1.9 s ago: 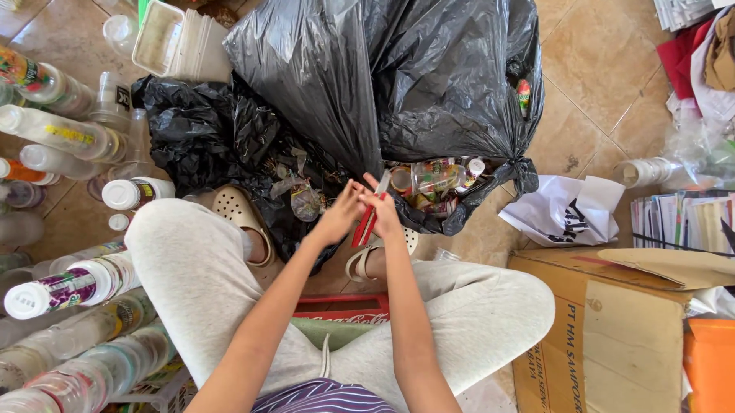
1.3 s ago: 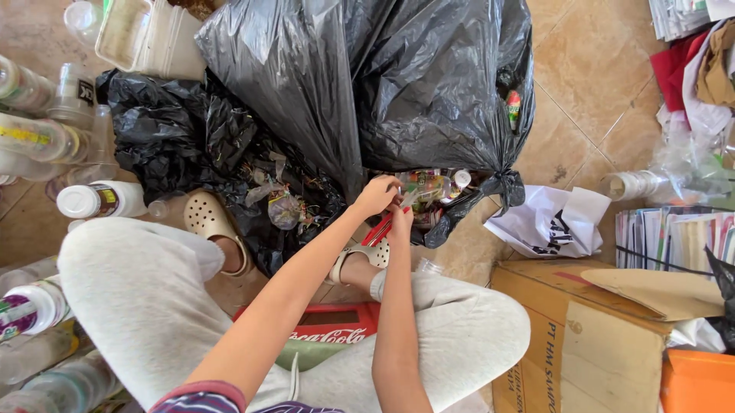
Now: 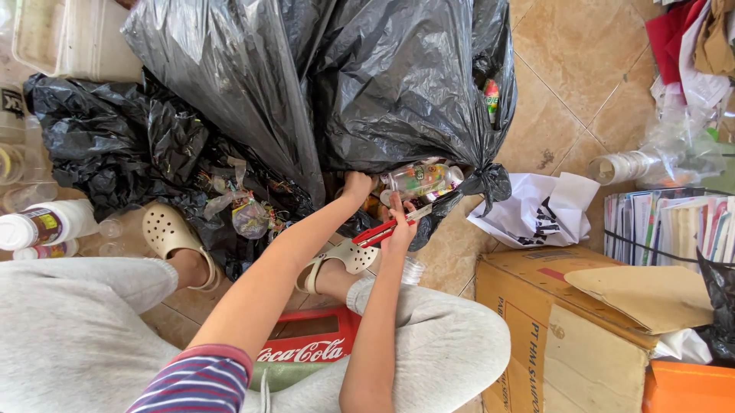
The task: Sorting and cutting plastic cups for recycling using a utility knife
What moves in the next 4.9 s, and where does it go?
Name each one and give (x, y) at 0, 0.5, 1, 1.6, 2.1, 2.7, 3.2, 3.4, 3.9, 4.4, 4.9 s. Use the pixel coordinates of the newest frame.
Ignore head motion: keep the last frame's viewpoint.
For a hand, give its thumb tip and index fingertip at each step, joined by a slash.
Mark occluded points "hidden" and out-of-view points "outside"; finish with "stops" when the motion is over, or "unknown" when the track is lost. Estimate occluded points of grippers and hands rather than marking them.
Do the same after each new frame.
red utility knife: (388, 228) (388, 231) (383, 235) (393, 232) (437, 208) (390, 192) (279, 224) (245, 247) (142, 233) (100, 267) (185, 246)
white cup with brown and yellow label: hidden hidden hidden (390, 161) (376, 132) (343, 157) (205, 221) (177, 219) (150, 172) (110, 191) (102, 225)
clear cup with colorful print: (416, 181) (402, 202) (402, 200) (381, 224) (381, 224) hidden hidden hidden hidden hidden hidden
white cup with purple label: hidden hidden hidden (393, 172) (397, 144) (364, 199) stops
left hand: (357, 183)/(368, 176) (336, 186)/(338, 191) (352, 177)/(354, 174) (368, 183)/(370, 183) (355, 163)/(355, 170) (327, 187)/(317, 176) (213, 275)/(166, 185) (204, 257)/(155, 184) (187, 214)/(107, 158) (155, 227)/(54, 149) (136, 240)/(52, 191)
right hand: (391, 207)/(408, 201) (392, 208)/(406, 204) (386, 212)/(399, 208) (404, 205)/(416, 204) (432, 184)/(437, 176) (361, 175)/(378, 158) (247, 212)/(256, 194) (196, 247)/(217, 217) (106, 227)/(109, 220) (58, 270)/(58, 251) (141, 227)/(175, 241)

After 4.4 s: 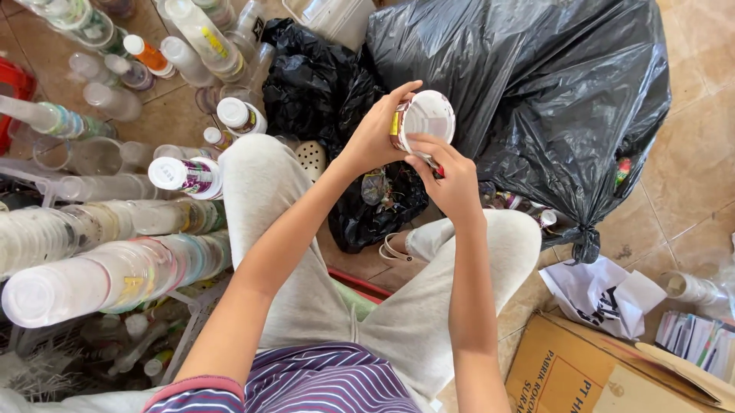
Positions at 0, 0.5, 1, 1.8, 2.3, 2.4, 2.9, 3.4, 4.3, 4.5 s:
red utility knife: (434, 166) (501, 177) (505, 183) (501, 184) (507, 174) (494, 174) (483, 179) (485, 192) stops
white cup with brown and yellow label: (421, 123) (435, 142) (443, 155) (449, 168) (442, 142) (436, 138) (439, 148) (446, 165) (452, 174) (454, 173)
left hand: (424, 160)/(416, 82) (441, 161)/(431, 108) (432, 184)/(446, 122) (436, 205)/(460, 153) (451, 181)/(446, 110) (447, 172)/(437, 109) (449, 176)/(452, 125) (458, 197)/(462, 140) (457, 208)/(472, 150) (460, 208)/(473, 150)
right hand: (406, 156)/(412, 145) (498, 153)/(476, 173) (503, 156)/(483, 180) (510, 161)/(487, 186) (530, 158)/(487, 178) (515, 161)/(474, 167) (454, 162)/(465, 151) (461, 165)/(461, 171) (497, 167)/(473, 180) (549, 167)/(506, 184)

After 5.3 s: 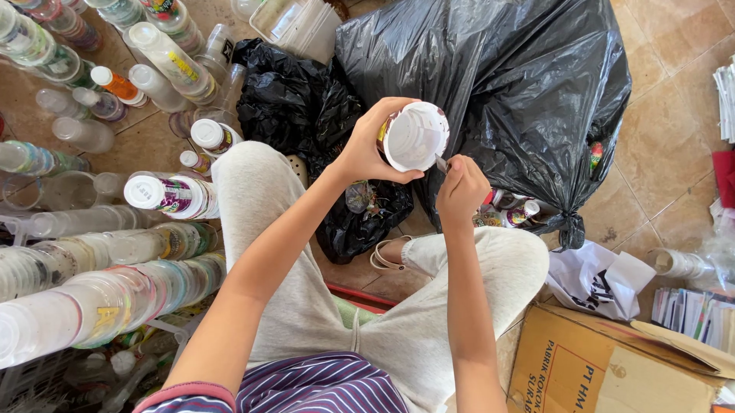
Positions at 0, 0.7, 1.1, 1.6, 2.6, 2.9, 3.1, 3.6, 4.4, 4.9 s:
red utility knife: (450, 172) hidden hidden hidden (440, 155) (450, 149) (457, 144) (445, 150) (442, 147) (431, 147)
white cup with brown and yellow label: (412, 137) (403, 135) (400, 134) (415, 145) (410, 131) (418, 136) (419, 129) (411, 121) (412, 125) (402, 124)
left hand: (424, 174)/(415, 104) (419, 121)/(397, 111) (422, 128)/(386, 105) (434, 155)/(404, 117) (430, 145)/(396, 104) (438, 161)/(410, 108) (440, 161)/(416, 99) (432, 150)/(408, 91) (430, 155)/(416, 95) (418, 153)/(402, 94)
right hand: (461, 160)/(445, 172) (445, 139)/(426, 160) (445, 132)/(423, 156) (475, 125)/(450, 151) (462, 140)/(434, 165) (464, 133)/(441, 160) (475, 131)/(451, 157) (458, 138)/(439, 158) (453, 140)/(437, 157) (443, 140)/(426, 163)

